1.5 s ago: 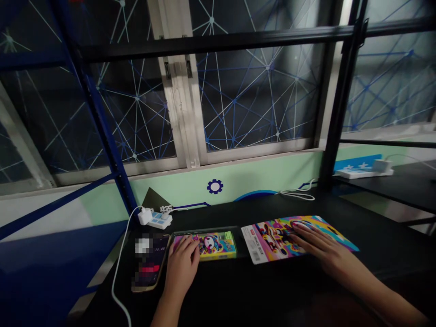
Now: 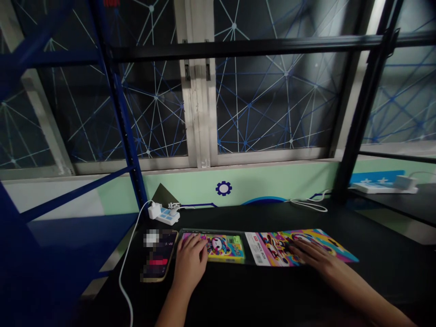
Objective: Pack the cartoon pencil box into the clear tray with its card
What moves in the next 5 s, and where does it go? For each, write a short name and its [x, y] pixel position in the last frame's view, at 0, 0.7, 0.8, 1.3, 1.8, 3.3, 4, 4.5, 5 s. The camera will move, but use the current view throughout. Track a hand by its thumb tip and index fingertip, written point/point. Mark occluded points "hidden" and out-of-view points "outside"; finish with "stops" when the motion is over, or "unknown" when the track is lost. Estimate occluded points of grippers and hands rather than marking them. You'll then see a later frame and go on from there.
colorful cartoon backing card: [297, 248] [294, 251] [298, 251] [291, 256] [256, 250] [229, 245] [233, 249] [230, 270] [227, 268]
green cartoon pencil box: [213, 247] [213, 247] [213, 247] [213, 247] [213, 247] hidden [227, 235] [227, 253] [224, 252]
clear plastic tray: [216, 247] [216, 247] [216, 247] [216, 247] [216, 247] hidden hidden [229, 253] [226, 252]
left hand: [203, 247]/[209, 242] [208, 247]/[211, 242] [208, 247]/[211, 242] [214, 248]/[213, 241] [214, 257]/[214, 239] [190, 272]/[181, 251] [188, 263]/[189, 258] [191, 275]/[192, 251] [200, 269]/[189, 246]
right hand: [308, 260]/[288, 247] [277, 265]/[260, 252] [279, 264]/[261, 251] [267, 267]/[247, 255] [230, 293]/[218, 253] [215, 270]/[216, 251] [263, 244]/[265, 243] [259, 263]/[251, 244] [256, 253]/[254, 239]

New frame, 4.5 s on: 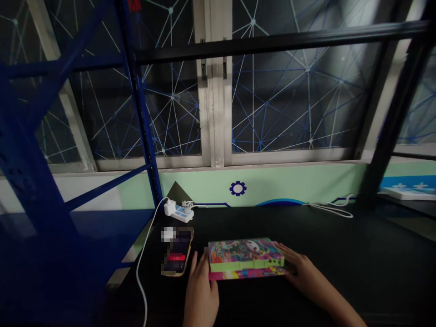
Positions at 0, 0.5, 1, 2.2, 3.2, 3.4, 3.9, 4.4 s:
colorful cartoon backing card: [249, 272] [246, 269] [241, 250] [245, 247] [252, 254] [247, 256] [245, 256] [255, 253]
green cartoon pencil box: [245, 254] [243, 253] [239, 248] hidden [247, 244] hidden hidden hidden
clear plastic tray: [247, 254] [245, 253] [241, 248] hidden [248, 243] [242, 245] [225, 250] [209, 255]
left hand: [210, 274]/[210, 250] [218, 268]/[206, 245] [210, 265]/[204, 246] [209, 264]/[200, 247] [209, 264]/[207, 262] [210, 264]/[208, 256] [212, 258]/[212, 251] [208, 258]/[208, 249]
right hand: [280, 268]/[270, 248] [276, 257]/[273, 243] [268, 252]/[269, 240] [282, 250]/[283, 243] [286, 249]/[292, 247] [284, 249]/[291, 245] [259, 257]/[257, 238] [232, 286]/[225, 257]

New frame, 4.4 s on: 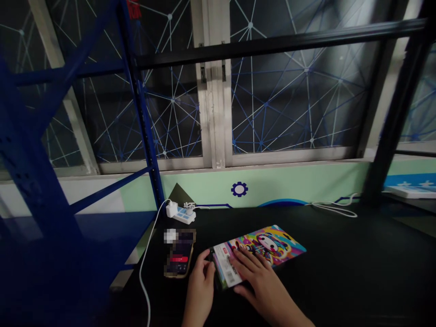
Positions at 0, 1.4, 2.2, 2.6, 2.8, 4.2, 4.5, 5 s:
colorful cartoon backing card: [258, 254] [334, 257] [269, 274] stops
green cartoon pencil box: hidden [240, 238] [238, 236] [241, 236] [240, 234] [250, 274] [250, 276] [255, 273]
clear plastic tray: [212, 257] [243, 234] stops
left hand: [211, 260]/[210, 251] [225, 241]/[225, 238] [234, 261]/[225, 234] [232, 260]/[223, 234] [231, 259]/[221, 232] [227, 304]/[214, 254] [229, 306]/[210, 252] [229, 306]/[211, 252]
right hand: [236, 288]/[228, 258] [332, 273]/[310, 254] [247, 239]/[241, 229] [249, 244]/[243, 229] [247, 244]/[243, 227] [257, 297]/[248, 271] [252, 256]/[254, 259] [258, 233]/[256, 226]

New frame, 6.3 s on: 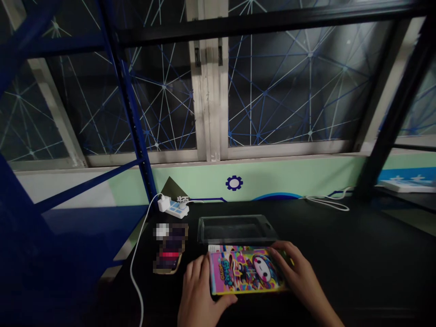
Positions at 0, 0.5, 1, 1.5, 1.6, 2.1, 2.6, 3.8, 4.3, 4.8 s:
colorful cartoon backing card: [252, 251] [252, 251] [252, 251] [252, 251] [252, 251] [252, 251] [265, 274] [331, 247] [312, 240] [263, 235]
green cartoon pencil box: [249, 272] [253, 270] [249, 255] [236, 221] [232, 219] [233, 229] [234, 232] [232, 237] stops
left hand: [227, 296]/[213, 256] [229, 292]/[214, 257] [208, 264]/[200, 244] [206, 223]/[198, 212] [205, 218]/[199, 209] [208, 221]/[204, 216] [221, 224]/[222, 219] [241, 236]/[238, 225] [244, 237]/[240, 225] [236, 223]/[233, 217]
right hand: [272, 250]/[271, 250] [283, 274]/[286, 258] [290, 263]/[294, 245] [265, 218]/[264, 206] [260, 215]/[258, 204] [252, 226]/[252, 220] [243, 268]/[234, 243] [312, 258]/[292, 243] [294, 253]/[272, 241] [242, 269]/[229, 235]

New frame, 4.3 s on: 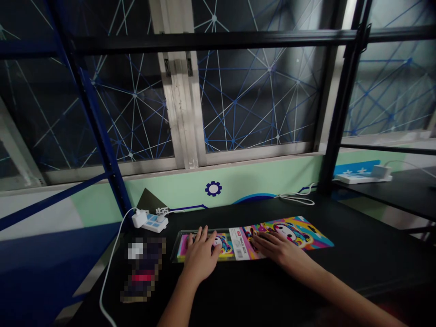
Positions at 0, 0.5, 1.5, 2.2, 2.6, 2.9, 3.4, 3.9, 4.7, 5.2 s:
colorful cartoon backing card: [281, 238] [238, 240] [215, 246] [220, 248] [232, 288] [225, 282] [219, 280] [217, 252] [225, 259] [222, 254]
green cartoon pencil box: [209, 245] [209, 245] hidden hidden [225, 266] [219, 264] [216, 261] [215, 251] hidden hidden
clear plastic tray: [211, 244] [211, 244] hidden hidden [227, 266] [222, 263] [218, 261] [218, 250] hidden hidden
left hand: [221, 244]/[217, 232] [211, 231]/[210, 224] [169, 266]/[164, 255] [176, 269]/[178, 265] [175, 275]/[181, 278] [170, 274]/[176, 265] [180, 276]/[177, 259] [183, 266]/[177, 247] [179, 276]/[172, 262] [177, 272]/[170, 256]
right hand: [267, 253]/[247, 244] [220, 278]/[207, 243] [241, 252]/[244, 237] [257, 248]/[258, 246] [261, 266]/[253, 254] [254, 272]/[245, 250] [250, 272]/[246, 246] [238, 255]/[241, 244] [264, 273]/[266, 262] [257, 249]/[255, 247]

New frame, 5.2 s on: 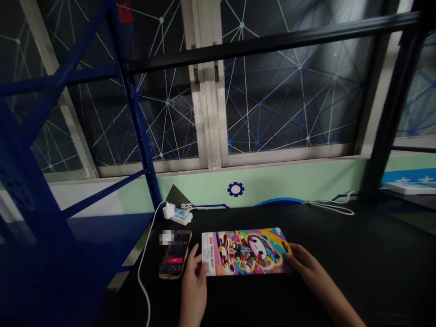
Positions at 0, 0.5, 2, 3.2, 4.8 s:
colorful cartoon backing card: [247, 252] [246, 259] [343, 248] [234, 231] [234, 231]
green cartoon pencil box: hidden hidden [235, 241] [230, 237] [240, 271]
left hand: [206, 260]/[198, 246] [205, 262]/[200, 250] [227, 250]/[229, 243] [230, 241]/[220, 226] [215, 292]/[211, 261]
right hand: [285, 251]/[282, 250] [285, 252]/[281, 247] [331, 259]/[311, 241] [251, 243]/[243, 230] [268, 289]/[254, 262]

